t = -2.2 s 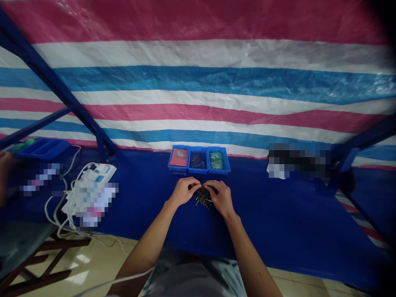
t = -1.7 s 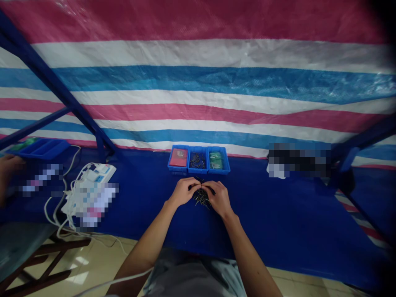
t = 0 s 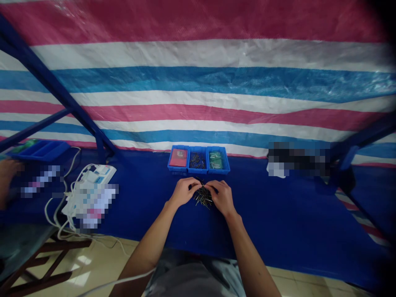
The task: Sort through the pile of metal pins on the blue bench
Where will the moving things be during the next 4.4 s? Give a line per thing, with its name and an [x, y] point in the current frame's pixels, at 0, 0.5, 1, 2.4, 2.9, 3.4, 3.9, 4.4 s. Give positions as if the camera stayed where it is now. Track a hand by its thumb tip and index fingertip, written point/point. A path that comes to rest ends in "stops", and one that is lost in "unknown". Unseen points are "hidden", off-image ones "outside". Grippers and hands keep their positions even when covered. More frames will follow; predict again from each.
thin metal pin: hidden hidden hidden hidden [225, 197] [214, 183] [204, 186] [202, 184]
left hand: [201, 185]/[201, 187] [201, 184]/[201, 186] [197, 180]/[197, 183] [197, 181]/[198, 183] [197, 181]/[198, 184] [197, 181]/[199, 178] [201, 186]/[203, 185] [200, 186]/[204, 184]
right hand: [206, 185]/[205, 188] [209, 184]/[206, 186] [214, 181]/[213, 183] [223, 186]/[220, 184] [227, 197]/[224, 198] [218, 184]/[218, 185] [206, 186]/[206, 187] [205, 187]/[203, 188]

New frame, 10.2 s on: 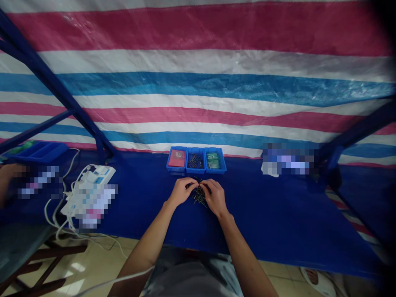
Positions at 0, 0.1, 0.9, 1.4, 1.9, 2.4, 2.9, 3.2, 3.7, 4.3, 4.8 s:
thin metal pin: [199, 184] [199, 184] [199, 184] [199, 184] [199, 184] [200, 184] [200, 184] [201, 184] [201, 184] [201, 183] [209, 181]
right hand: [202, 185]/[200, 185] [203, 184]/[200, 186] [203, 185]/[201, 182] [204, 184]/[200, 185] [204, 184]/[201, 186] [204, 183]/[204, 191] [205, 183]/[205, 191] [205, 183]/[204, 189] [206, 183]/[203, 185] [207, 183]/[205, 183] [215, 179]/[213, 183]

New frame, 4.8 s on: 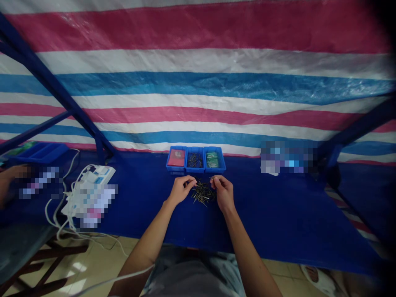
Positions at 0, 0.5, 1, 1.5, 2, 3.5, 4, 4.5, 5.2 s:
thin metal pin: [209, 180] [208, 178] [200, 182] stops
right hand: [215, 177]/[212, 182] [213, 177]/[210, 184] [204, 183]/[202, 184] [202, 184]/[199, 185] [202, 184]/[200, 185] [203, 183]/[201, 187] stops

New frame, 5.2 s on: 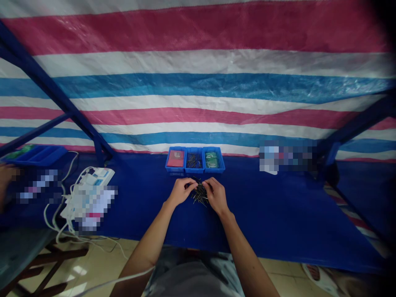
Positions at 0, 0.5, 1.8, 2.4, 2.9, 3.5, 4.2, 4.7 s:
thin metal pin: [200, 184] [200, 184] [199, 183] [197, 181] [195, 175] [198, 160] hidden hidden
left hand: [198, 183]/[198, 188] [197, 184]/[197, 187] [196, 182]/[196, 186] [194, 180]/[195, 183] [191, 177]/[192, 179] [194, 161]/[191, 158] [194, 179]/[195, 180] [194, 179]/[195, 181]

